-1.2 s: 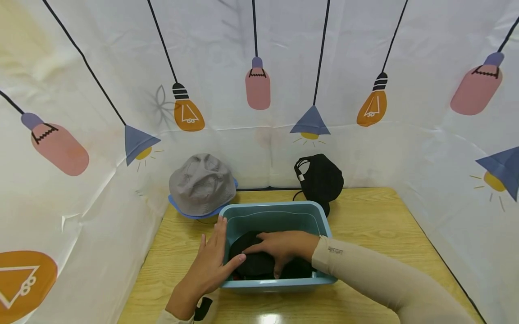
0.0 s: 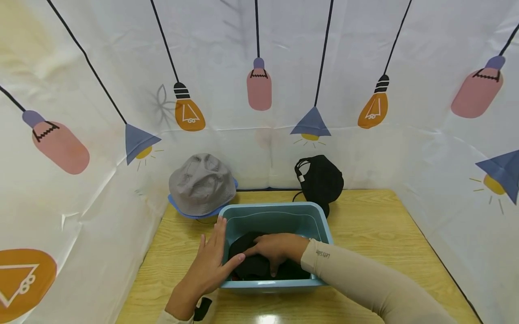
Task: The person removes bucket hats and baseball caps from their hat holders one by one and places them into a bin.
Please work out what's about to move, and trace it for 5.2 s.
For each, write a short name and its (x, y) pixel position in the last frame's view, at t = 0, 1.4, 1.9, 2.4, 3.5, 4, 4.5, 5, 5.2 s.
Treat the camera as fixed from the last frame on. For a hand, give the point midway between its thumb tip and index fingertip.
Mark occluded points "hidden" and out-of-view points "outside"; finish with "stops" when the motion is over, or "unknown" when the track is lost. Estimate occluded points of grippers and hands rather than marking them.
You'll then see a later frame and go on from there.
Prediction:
right hand: (255, 272) (263, 243) (276, 218) (286, 203) (319, 174) (329, 169) (328, 171) (331, 175) (332, 176)

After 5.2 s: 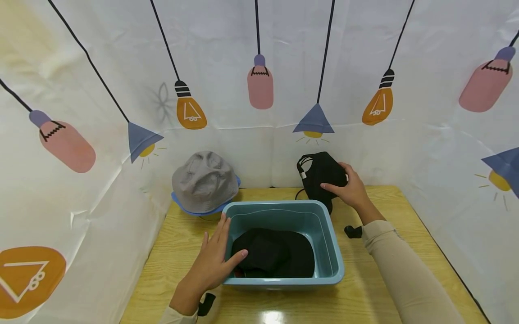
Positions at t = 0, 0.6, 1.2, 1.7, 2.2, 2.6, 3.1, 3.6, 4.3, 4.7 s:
black baseball cap with white logo: (324, 177) (326, 179) (328, 178) (331, 175) (331, 171) (332, 163) (330, 160) (334, 162) (329, 171) (318, 178)
right hand: (334, 173) (338, 172) (342, 168) (344, 164) (344, 160) (347, 154) (349, 150) (354, 152) (351, 158) (342, 162)

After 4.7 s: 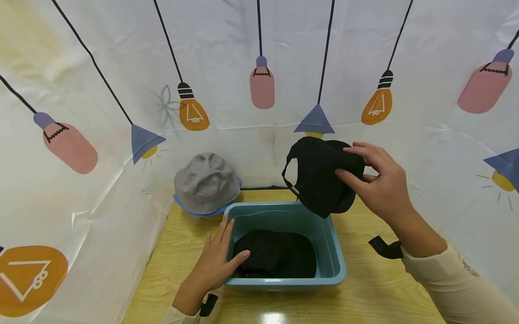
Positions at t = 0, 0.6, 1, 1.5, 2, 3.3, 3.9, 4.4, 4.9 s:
black baseball cap with white logo: (326, 176) (311, 188) (299, 201) (290, 213) (286, 226) (283, 237) (281, 243) (278, 246) (276, 250)
right hand: (346, 161) (331, 168) (316, 179) (302, 190) (293, 202) (281, 215) (274, 223) (267, 229) (266, 239)

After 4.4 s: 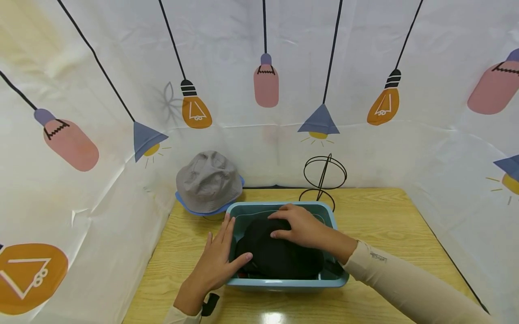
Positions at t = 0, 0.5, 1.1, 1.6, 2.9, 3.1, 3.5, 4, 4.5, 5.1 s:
right hand: (270, 230) (268, 241) (268, 254) (262, 263) (260, 271) (260, 271) (261, 272) (257, 270) (260, 260) (287, 248)

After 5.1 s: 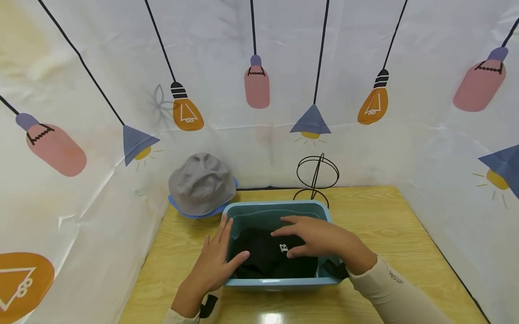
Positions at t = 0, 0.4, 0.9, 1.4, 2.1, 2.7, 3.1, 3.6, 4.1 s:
right hand: (280, 249) (296, 245) (309, 244) (314, 236) (316, 235) (315, 238) stops

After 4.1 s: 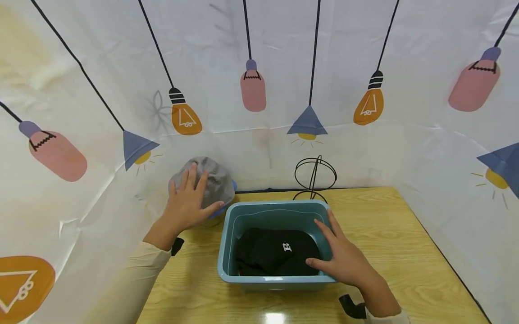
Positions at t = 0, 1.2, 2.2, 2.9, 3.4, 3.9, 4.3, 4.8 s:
gray bucket hat: (202, 185) (202, 186) (203, 183) (203, 172) (204, 167) (205, 161) (210, 158) (224, 161)
left hand: (213, 187) (216, 179) (205, 173) (196, 163) (193, 157) (191, 152) (196, 150) (211, 155)

